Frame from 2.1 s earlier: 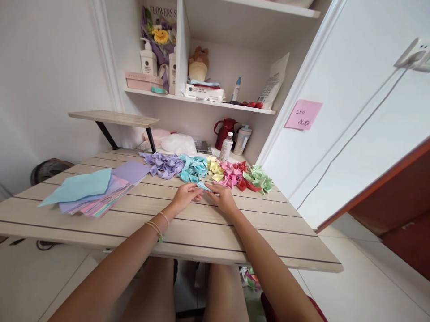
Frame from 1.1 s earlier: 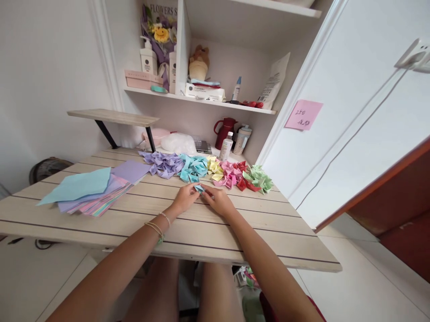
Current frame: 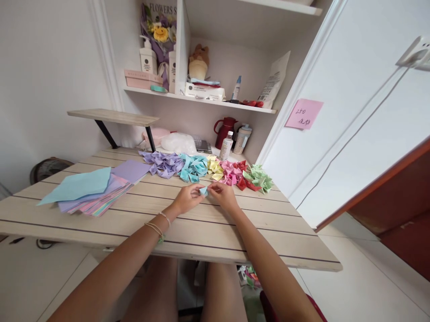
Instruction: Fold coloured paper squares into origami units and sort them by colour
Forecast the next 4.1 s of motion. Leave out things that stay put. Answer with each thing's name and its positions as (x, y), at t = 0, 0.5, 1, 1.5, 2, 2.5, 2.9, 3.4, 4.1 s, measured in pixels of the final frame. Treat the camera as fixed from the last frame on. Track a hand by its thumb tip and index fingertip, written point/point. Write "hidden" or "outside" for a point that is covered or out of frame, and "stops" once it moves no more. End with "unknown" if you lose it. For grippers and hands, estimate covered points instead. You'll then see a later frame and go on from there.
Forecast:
left hand: (205, 197)/(207, 189) (203, 194)/(207, 193) (202, 187)/(201, 185) (202, 194)/(204, 182) (203, 194)/(203, 185) (204, 197)/(203, 188) (204, 196)/(202, 186) (204, 197)/(201, 187) (206, 201)/(205, 189)

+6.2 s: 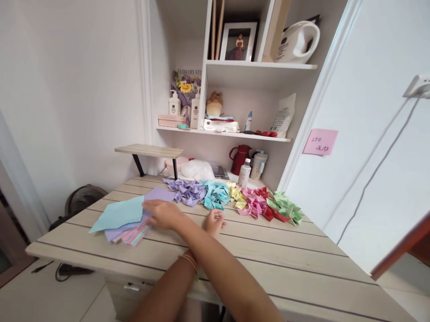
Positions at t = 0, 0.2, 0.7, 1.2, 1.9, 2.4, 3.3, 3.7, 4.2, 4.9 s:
light blue paper square: (121, 214) (121, 212) (204, 208) (236, 216) (232, 202) (232, 206) (235, 214) (229, 206) stops
left hand: (224, 216)/(222, 213) (225, 218)/(223, 214) (230, 218)/(226, 213) (233, 223)/(221, 200) (224, 209)/(217, 208) (221, 207)/(212, 205) (229, 219)/(225, 212) (227, 215)/(224, 214) (226, 212)/(216, 202) (228, 217)/(224, 208)
right hand: (149, 215)/(148, 205) (130, 222)/(132, 211) (223, 200)/(219, 200) (250, 213)/(249, 211) (241, 213)/(239, 213) (242, 210)/(240, 204) (235, 224)/(233, 213) (238, 216)/(237, 216) (237, 219)/(236, 211) (234, 218)/(234, 216)

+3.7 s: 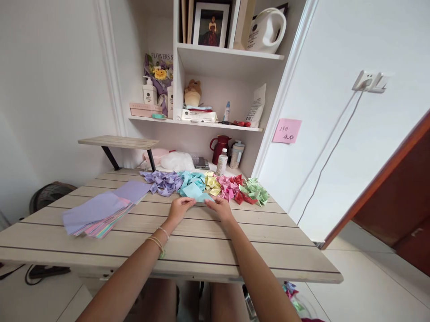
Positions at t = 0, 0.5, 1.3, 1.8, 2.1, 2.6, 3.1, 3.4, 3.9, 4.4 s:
light blue paper square: (198, 194) (197, 194) (198, 195) (199, 195) (199, 196) (202, 204) (201, 200) (201, 204) (201, 213) (199, 208)
left hand: (197, 203)/(195, 202) (195, 200)/(188, 192) (197, 204)/(195, 196) (197, 202)/(197, 202) (197, 201)/(194, 196) (197, 201)/(196, 205) (195, 199)/(195, 202) (196, 199)/(197, 203) (199, 204)/(198, 203) (197, 203)/(194, 199)

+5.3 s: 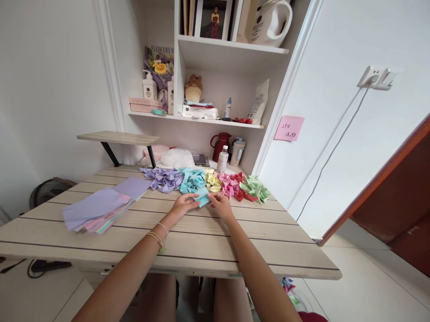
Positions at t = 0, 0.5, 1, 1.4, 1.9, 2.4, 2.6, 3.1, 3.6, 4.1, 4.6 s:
left hand: (200, 204)/(199, 197) (198, 200)/(197, 199) (194, 195)/(193, 195) (195, 196)/(194, 195) (194, 198)/(194, 193) (192, 196)/(195, 193) (193, 194)/(195, 194) (195, 197)/(193, 197) (196, 198)/(192, 194) (196, 199)/(192, 193) (200, 204)/(200, 197)
right hand: (208, 195)/(207, 197) (205, 201)/(205, 200) (204, 204)/(202, 199) (204, 201)/(201, 200) (204, 201)/(200, 198) (204, 201)/(201, 202) (208, 196)/(204, 199) (206, 200)/(203, 195) (208, 195)/(204, 201) (207, 199)/(203, 194) (210, 197)/(211, 194)

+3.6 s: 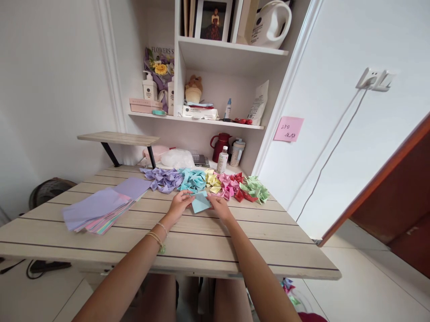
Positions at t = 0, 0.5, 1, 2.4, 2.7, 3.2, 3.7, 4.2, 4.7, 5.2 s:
light blue paper square: (200, 202) (200, 200) (204, 203) (196, 190) (201, 189) (201, 200) (199, 193) (200, 198) stops
right hand: (208, 195)/(204, 202) (207, 200)/(203, 194) (210, 197)/(210, 194) (206, 198)/(205, 201) (209, 198)/(212, 191) (203, 207)/(202, 196) (205, 201)/(205, 204) (203, 205)/(205, 206) (208, 199)/(214, 196) (208, 198)/(212, 197)

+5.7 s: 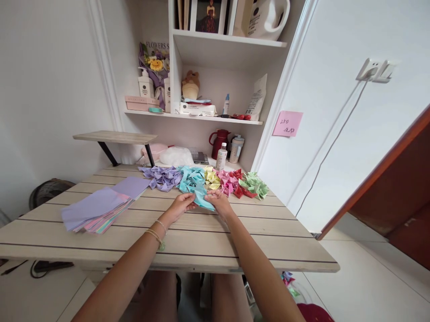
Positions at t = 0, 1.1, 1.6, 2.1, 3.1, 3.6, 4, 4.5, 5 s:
light blue paper square: (202, 199) (202, 199) (203, 205) (199, 209) (201, 200) (202, 202) (202, 199) stops
right hand: (205, 197)/(208, 196) (206, 194)/(203, 195) (204, 201)/(200, 198) (202, 208)/(200, 205) (205, 196)/(204, 195) (204, 197)/(207, 195) (208, 194)/(208, 193) (205, 198)/(203, 192) (203, 200)/(203, 195)

